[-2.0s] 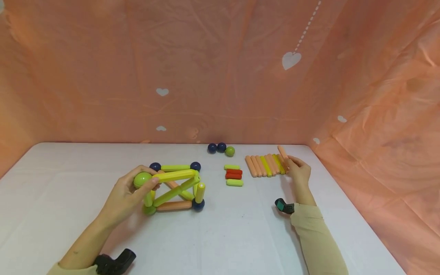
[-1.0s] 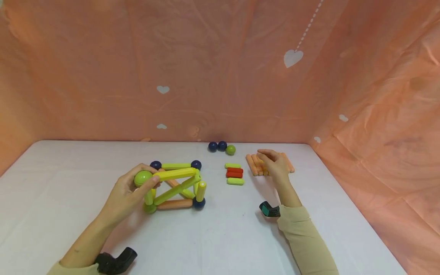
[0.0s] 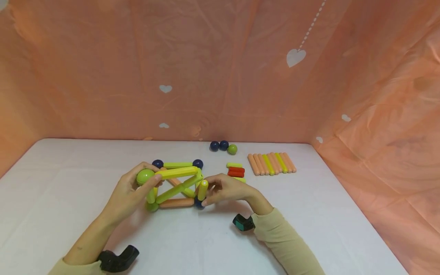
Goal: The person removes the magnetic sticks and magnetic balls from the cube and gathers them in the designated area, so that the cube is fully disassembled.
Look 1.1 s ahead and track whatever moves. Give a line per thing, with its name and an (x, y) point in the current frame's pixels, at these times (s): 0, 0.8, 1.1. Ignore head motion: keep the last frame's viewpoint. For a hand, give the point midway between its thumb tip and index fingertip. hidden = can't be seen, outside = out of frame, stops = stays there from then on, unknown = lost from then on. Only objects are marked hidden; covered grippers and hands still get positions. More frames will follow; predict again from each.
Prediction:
long yellow magnetic stick: (203, 190) (217, 172) (234, 160)
right hand: (199, 199) (210, 184) (230, 170)

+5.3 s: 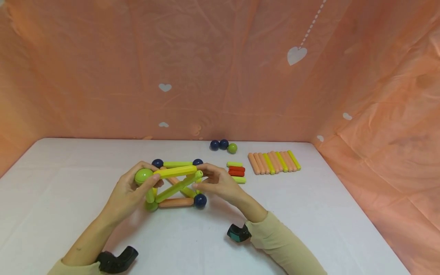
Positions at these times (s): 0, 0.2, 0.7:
short green magnetic stick: (192, 179) (192, 179) (209, 183)
right hand: (190, 179) (187, 179) (203, 179)

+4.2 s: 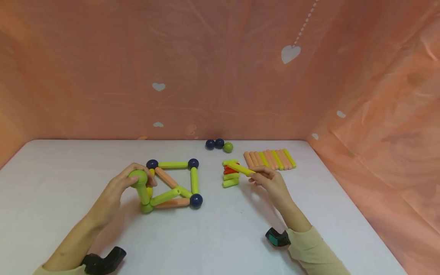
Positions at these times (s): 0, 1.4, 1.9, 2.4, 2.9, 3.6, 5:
long yellow magnetic stick: (241, 170) (256, 194) stops
long green magnetic stick: (165, 197) (165, 197) (163, 197) (175, 199) (176, 196) (204, 179) (265, 192)
green magnetic ball: (138, 179) (150, 172) stops
green magnetic ball: (146, 208) (145, 210) (145, 208) (155, 206) (156, 206) stops
left hand: (142, 176) (147, 195) (146, 204) (152, 204) (155, 202) stops
right hand: (248, 173) (217, 189) (174, 192) (175, 197) (177, 194) (206, 178) (265, 189)

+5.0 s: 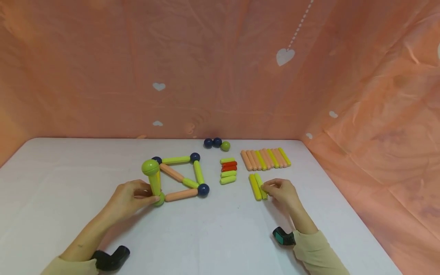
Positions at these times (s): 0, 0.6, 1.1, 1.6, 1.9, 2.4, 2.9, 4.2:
green magnetic ball: (150, 167) (150, 167) (150, 167) (168, 177) (180, 180) (195, 175) (195, 176) (216, 146)
long green magnetic stick: (155, 186) (155, 186) (155, 186) (167, 195) (178, 197) (189, 191) (190, 193) (191, 189)
green magnetic ball: (159, 199) (159, 199) (159, 200) (168, 211) (178, 212) (187, 208) (188, 206) (189, 204)
long peach magnetic stick: (181, 195) (181, 195) (181, 195) (184, 194) (186, 188) (185, 181) stops
magnetic stick-and-ball cube frame: (179, 177) (179, 178) (178, 177) (170, 182) (163, 186) stops
left hand: (156, 197) (155, 197) (156, 197) (166, 207) (177, 209) (187, 203) stops
right hand: (262, 186) (219, 176) (199, 187) (198, 177) (190, 169) (190, 159) (185, 175) (214, 145)

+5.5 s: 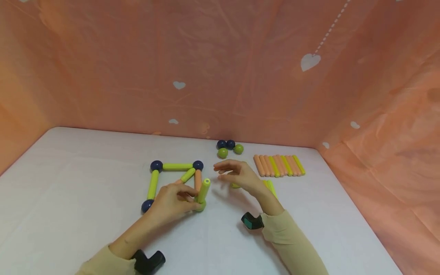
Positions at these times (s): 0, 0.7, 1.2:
long green magnetic stick: (203, 191) (204, 186) (230, 177)
left hand: (196, 200) (155, 204) (162, 201)
right hand: (213, 172) (195, 198) (220, 186)

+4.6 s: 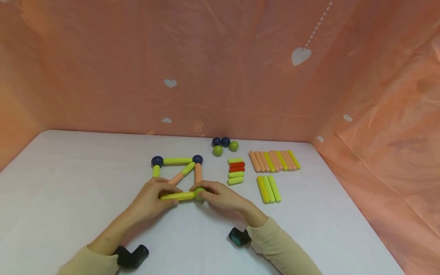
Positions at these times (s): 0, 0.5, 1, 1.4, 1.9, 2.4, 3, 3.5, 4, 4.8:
green magnetic ball: (200, 194) (201, 196) (204, 201) (222, 171) (229, 148) stops
left hand: (177, 197) (177, 200) (178, 201) (177, 201) (176, 201) (176, 201) (176, 201) (176, 200) (162, 193) (158, 198)
right hand: (192, 193) (192, 199) (198, 199) (217, 165) (228, 145) (226, 146) (226, 147) (221, 155) (194, 168) (195, 167)

